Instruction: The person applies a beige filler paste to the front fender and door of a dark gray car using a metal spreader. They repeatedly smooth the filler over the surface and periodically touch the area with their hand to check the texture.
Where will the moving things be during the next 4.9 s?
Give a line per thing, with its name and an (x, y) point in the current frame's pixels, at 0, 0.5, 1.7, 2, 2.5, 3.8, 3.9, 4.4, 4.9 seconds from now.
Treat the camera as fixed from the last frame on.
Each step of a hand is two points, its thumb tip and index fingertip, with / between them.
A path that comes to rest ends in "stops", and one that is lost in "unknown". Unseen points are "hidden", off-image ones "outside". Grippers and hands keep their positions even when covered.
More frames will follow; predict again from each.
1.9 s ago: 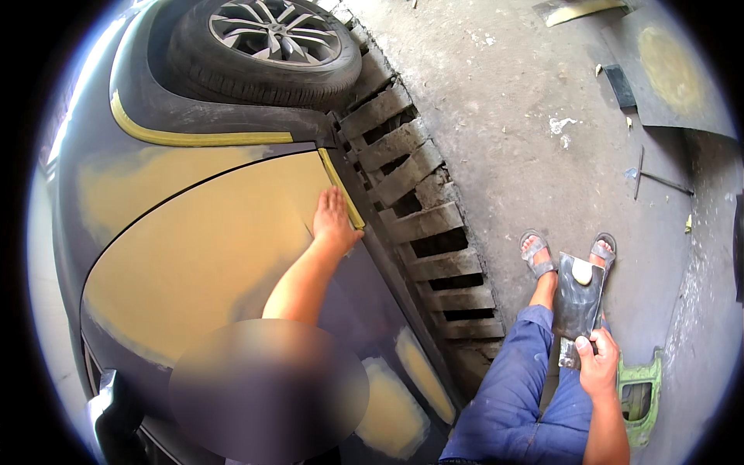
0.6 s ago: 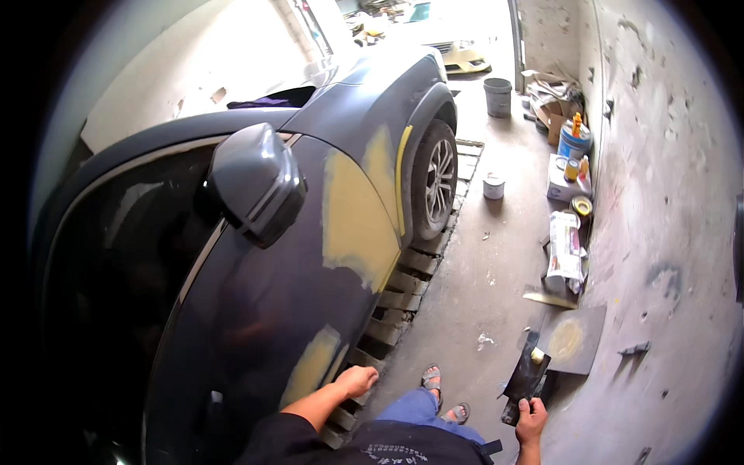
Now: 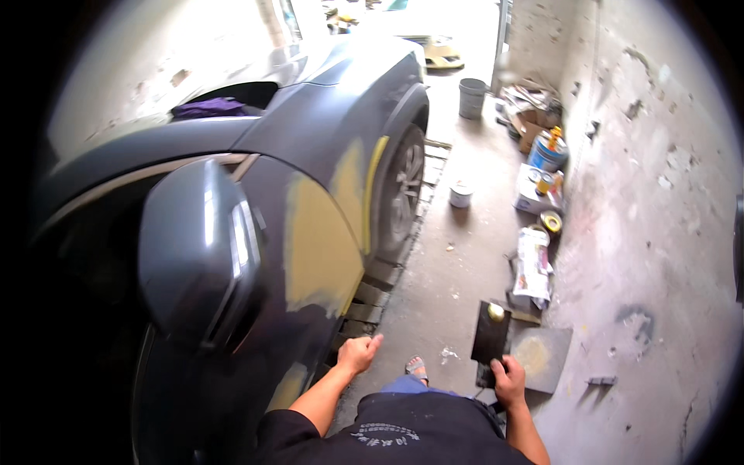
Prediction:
smooth dark metal spreader: (491, 332) (490, 274) (495, 159) (468, 134) (490, 128) (494, 109) (488, 105) (499, 103) (499, 115)
stained metal spreader: (485, 374) (496, 314) (522, 178) (522, 152) (503, 144) (524, 112) (522, 127) (519, 122) (519, 122)
left hand: (381, 338)/(370, 351) (416, 264)/(417, 269) (490, 159)/(487, 156) (468, 136)/(475, 135) (486, 129)/(495, 132) (491, 110)/(484, 102) (488, 107)/(482, 98) (501, 112)/(499, 98) (498, 121)/(500, 112)
right hand: (494, 363)/(497, 367) (499, 304)/(500, 306) (522, 181)/(521, 182) (525, 152)/(526, 141) (504, 136)/(493, 134) (527, 107)/(517, 104) (525, 122)/(517, 116) (520, 123)/(516, 109) (520, 126)/(517, 107)

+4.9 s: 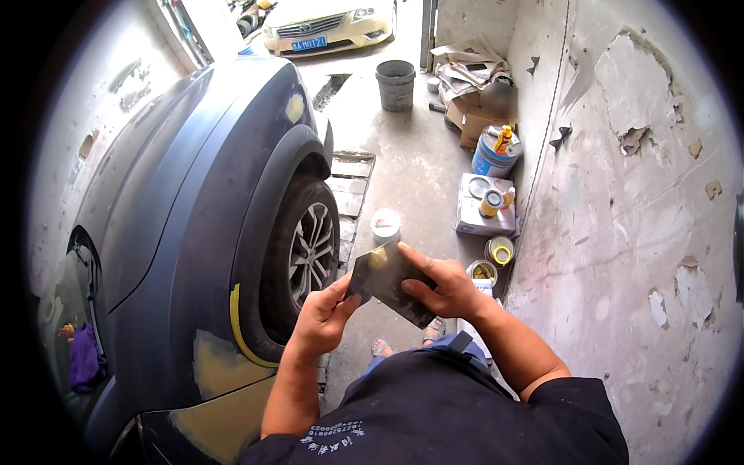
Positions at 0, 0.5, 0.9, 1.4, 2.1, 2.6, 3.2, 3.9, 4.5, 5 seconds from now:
smooth dark metal spreader: (360, 280) (360, 297) (361, 300) (357, 267) (357, 268) (359, 275) (347, 263) (338, 257) (342, 258) (354, 269)
stained metal spreader: (402, 285) (417, 253) (382, 281) (437, 255) (395, 270) (382, 276) (405, 280) (430, 285) (396, 303) (401, 287)
left hand: (357, 300)/(363, 270) (351, 301)/(357, 281) (354, 297)/(362, 279) (352, 271)/(349, 252) (365, 270)/(357, 253) (362, 280)/(354, 262) (350, 267)/(341, 247) (339, 259)/(326, 236) (344, 276)/(335, 249) (356, 295)/(364, 261)
right hand: (406, 288)/(400, 246) (424, 262)/(418, 224) (415, 296)/(391, 291) (439, 258)/(442, 240) (399, 290)/(388, 262) (402, 300)/(380, 266) (422, 292)/(413, 264) (424, 271)/(422, 276) (389, 296)/(403, 280) (397, 285)/(409, 266)

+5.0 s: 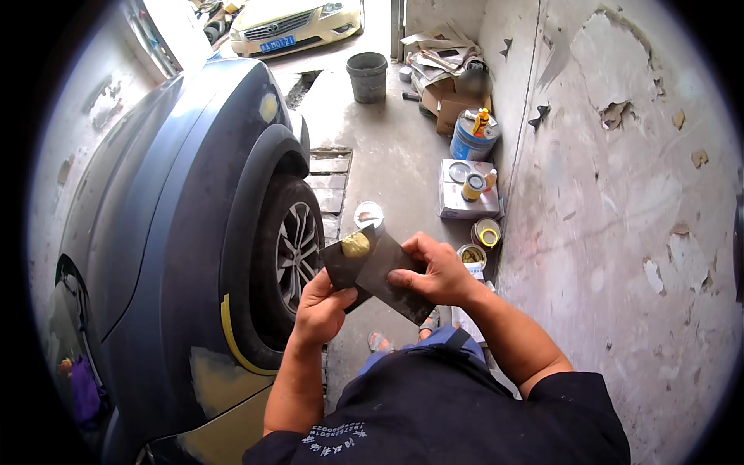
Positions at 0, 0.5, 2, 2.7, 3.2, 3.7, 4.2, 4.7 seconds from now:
smooth dark metal spreader: (346, 265) (364, 288) (402, 309) (403, 308) (419, 263) (425, 184) (395, 204) (365, 232)
stained metal spreader: (396, 279) (407, 243) (479, 266) (489, 278) (482, 248) (448, 197) (434, 217) (405, 207)
left hand: (351, 293)/(356, 256) (360, 300)/(366, 278) (399, 305)/(399, 307) (401, 305)/(401, 307) (423, 264)/(416, 259) (426, 183)/(419, 176) (394, 202)/(389, 190) (361, 236)/(353, 228)
right hand: (392, 277)/(402, 257) (413, 247)/(408, 211) (484, 273)/(479, 265) (486, 287)/(488, 277) (489, 244)/(481, 245) (455, 212)/(446, 194) (431, 206)/(419, 213) (414, 201)/(419, 195)

